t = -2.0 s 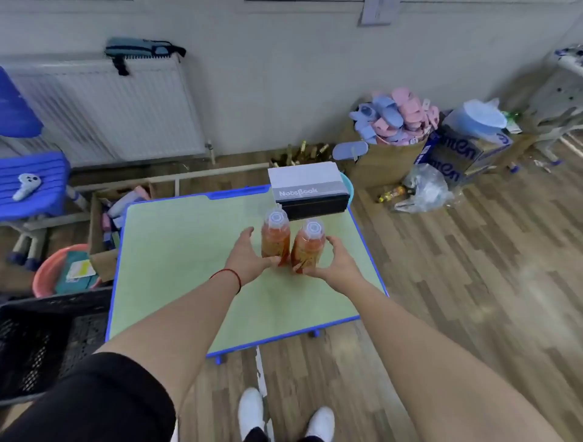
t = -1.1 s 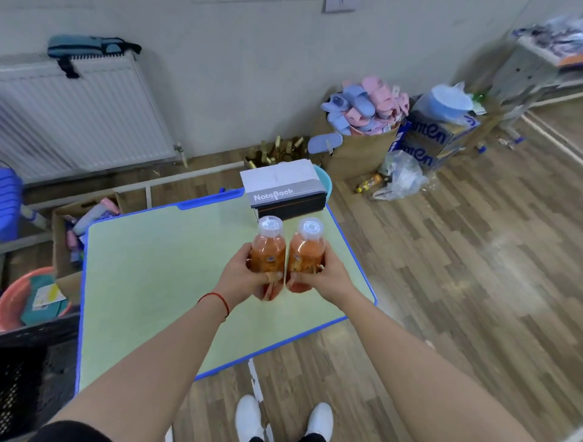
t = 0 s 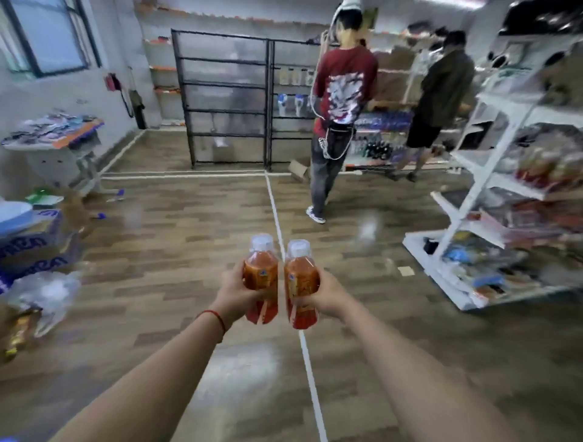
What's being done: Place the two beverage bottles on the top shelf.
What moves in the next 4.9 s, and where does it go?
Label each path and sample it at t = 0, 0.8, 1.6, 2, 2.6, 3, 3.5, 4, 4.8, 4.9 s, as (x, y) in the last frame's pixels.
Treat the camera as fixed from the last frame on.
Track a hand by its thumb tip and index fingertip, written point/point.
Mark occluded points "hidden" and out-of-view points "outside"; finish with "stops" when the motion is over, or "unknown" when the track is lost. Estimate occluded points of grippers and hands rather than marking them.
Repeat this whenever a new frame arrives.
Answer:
orange drink bottle: (261, 279) (543, 250) outside outside outside outside (574, 84) (562, 87) (553, 89) (553, 88)
orange drink bottle: (302, 283) outside outside outside outside outside outside (571, 89) (566, 89) (564, 89)
left hand: (274, 295)/(263, 265) (555, 263)/(553, 241) outside outside outside outside outside/(582, 82) (573, 90)/(573, 82) (566, 98)/(561, 81) (566, 98)/(561, 81)
right hand: (293, 306)/(296, 278) (567, 268)/outside outside outside outside outside outside (580, 90)/(573, 87) (574, 99)/(570, 92) (574, 99)/(569, 91)

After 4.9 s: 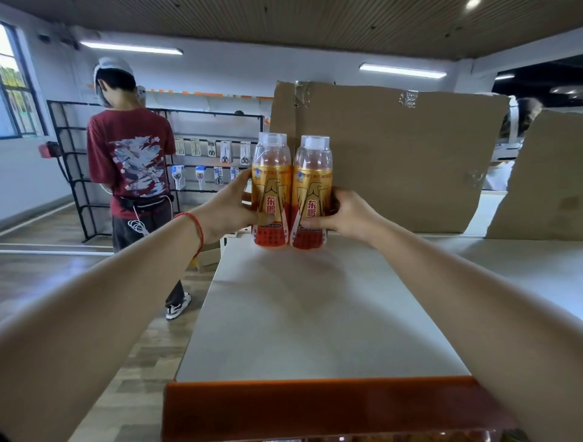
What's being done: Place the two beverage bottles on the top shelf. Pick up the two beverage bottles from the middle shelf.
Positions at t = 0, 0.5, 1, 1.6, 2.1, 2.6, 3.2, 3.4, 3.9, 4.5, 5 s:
orange drink bottle: (271, 190) (272, 189) (269, 216) stops
orange drink bottle: (312, 192) (311, 191) (306, 218) stops
orange drink bottle: outside outside outside outside outside (329, 441) outside outside outside outside hidden
left hand: (274, 221)/(267, 173) (272, 225)/(263, 179) (248, 237)/(226, 209) outside outside outside outside outside outside outside unknown
right hand: (302, 225)/(307, 200) (306, 224)/(311, 203) (365, 223)/(373, 211) outside outside outside/(341, 424) outside/(346, 439) outside/(341, 440) outside outside unknown

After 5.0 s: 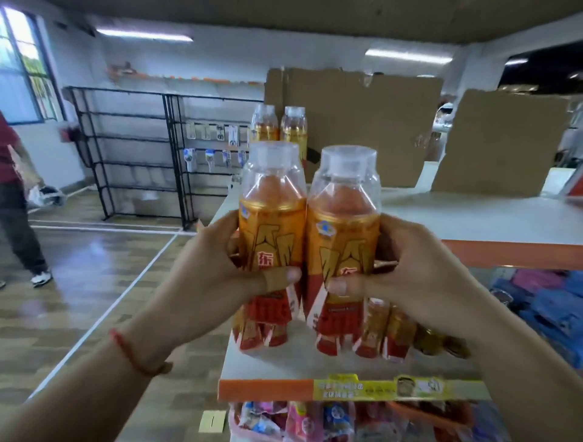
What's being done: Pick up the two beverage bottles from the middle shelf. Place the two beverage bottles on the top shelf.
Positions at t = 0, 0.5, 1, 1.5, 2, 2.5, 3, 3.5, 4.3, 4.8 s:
orange drink bottle: (272, 232) (251, 118) (251, 139) (261, 146) (261, 147) (262, 148) (262, 147) (264, 146) (269, 177) (269, 177)
orange drink bottle: (342, 240) (303, 130) (299, 154) (298, 156) (296, 157) (296, 156) (295, 156) (296, 153) (297, 197) (297, 197)
orange drink bottle: (247, 330) (247, 330) (247, 330) (247, 330) (247, 330) (247, 330) (247, 330) (247, 330) (247, 330) (244, 311)
left hand: (298, 282)/(282, 236) (275, 148)/(250, 122) (273, 160)/(258, 144) (278, 167)/(269, 155) (281, 169)/(266, 156) (282, 169)/(263, 156) (278, 172)/(256, 153) (285, 172)/(259, 166) (275, 328)/(260, 318) (256, 328)/(230, 313)
right hand: (336, 293)/(335, 246) (294, 153)/(300, 121) (290, 168)/(298, 149) (287, 166)/(301, 149) (286, 166)/(304, 147) (286, 165)/(302, 146) (286, 166)/(301, 147) (297, 164)/(310, 156) (317, 317)/(319, 312) (279, 327)/(297, 311)

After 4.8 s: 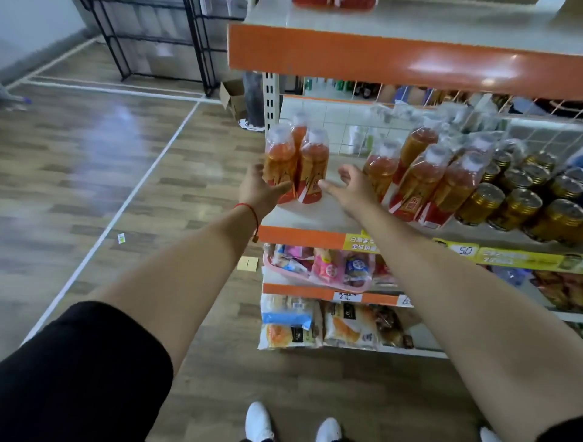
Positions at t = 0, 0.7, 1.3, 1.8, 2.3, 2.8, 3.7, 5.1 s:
orange drink bottle: (280, 164) (279, 162) (286, 181) (289, 184) (297, 175) (330, 121) outside outside
orange drink bottle: (312, 166) (313, 163) (320, 184) (323, 188) (333, 181) (420, 122) outside outside
left hand: (293, 181)/(265, 166) (294, 186)/(273, 164) (296, 209)/(281, 181) (295, 214)/(287, 183) (303, 207)/(295, 173) (340, 185)/(331, 122) outside outside
right hand: (317, 181)/(337, 169) (299, 186)/(320, 161) (306, 207)/(324, 178) (313, 214)/(322, 186) (319, 209)/(330, 180) (394, 186)/(389, 141) outside outside

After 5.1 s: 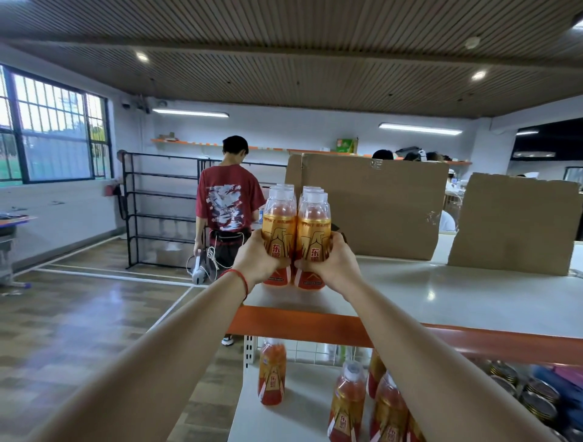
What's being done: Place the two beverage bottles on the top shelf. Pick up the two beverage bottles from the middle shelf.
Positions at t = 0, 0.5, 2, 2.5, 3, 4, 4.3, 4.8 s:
orange drink bottle: (312, 241) (312, 239) (302, 269) stops
orange drink bottle: (347, 403) (347, 403) (347, 403) (347, 403) (347, 403) (343, 400) (332, 401) (322, 404)
orange drink bottle: (389, 410) (389, 410) (389, 410) (389, 410) (389, 410) (378, 399) (365, 400) (355, 410)
left hand: (293, 261)/(275, 239) (292, 261)/(275, 240) (330, 310)/(313, 275) (399, 429)/(372, 396) (362, 429)/(328, 399) (354, 430)/(332, 391) (343, 429)/(322, 392) outside/(311, 392)
right hand: (295, 259)/(321, 235) (296, 257)/(320, 235) (336, 284)/(354, 262) (450, 433)/(456, 409) (402, 438)/(416, 428) (371, 430)/(398, 414) (361, 423)/(378, 400) outside/(362, 410)

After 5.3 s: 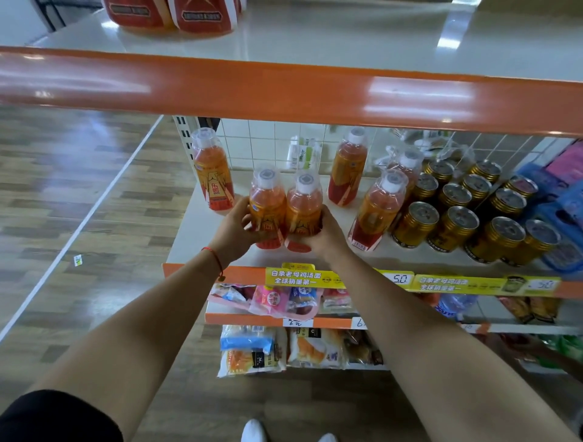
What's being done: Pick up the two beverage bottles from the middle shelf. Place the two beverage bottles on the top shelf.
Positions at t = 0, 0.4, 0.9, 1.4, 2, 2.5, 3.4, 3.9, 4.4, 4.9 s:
orange drink bottle: (267, 208) (260, 216) (248, 180) hidden outside outside outside outside stops
orange drink bottle: (303, 212) (305, 218) (366, 183) hidden outside outside outside stops
left hand: (271, 235)/(262, 206) (267, 249)/(258, 208) (274, 256)/(251, 172) unknown
right hand: (283, 237)/(308, 206) (288, 250)/(306, 208) (321, 264)/(338, 187) outside outside outside outside outside outside outside

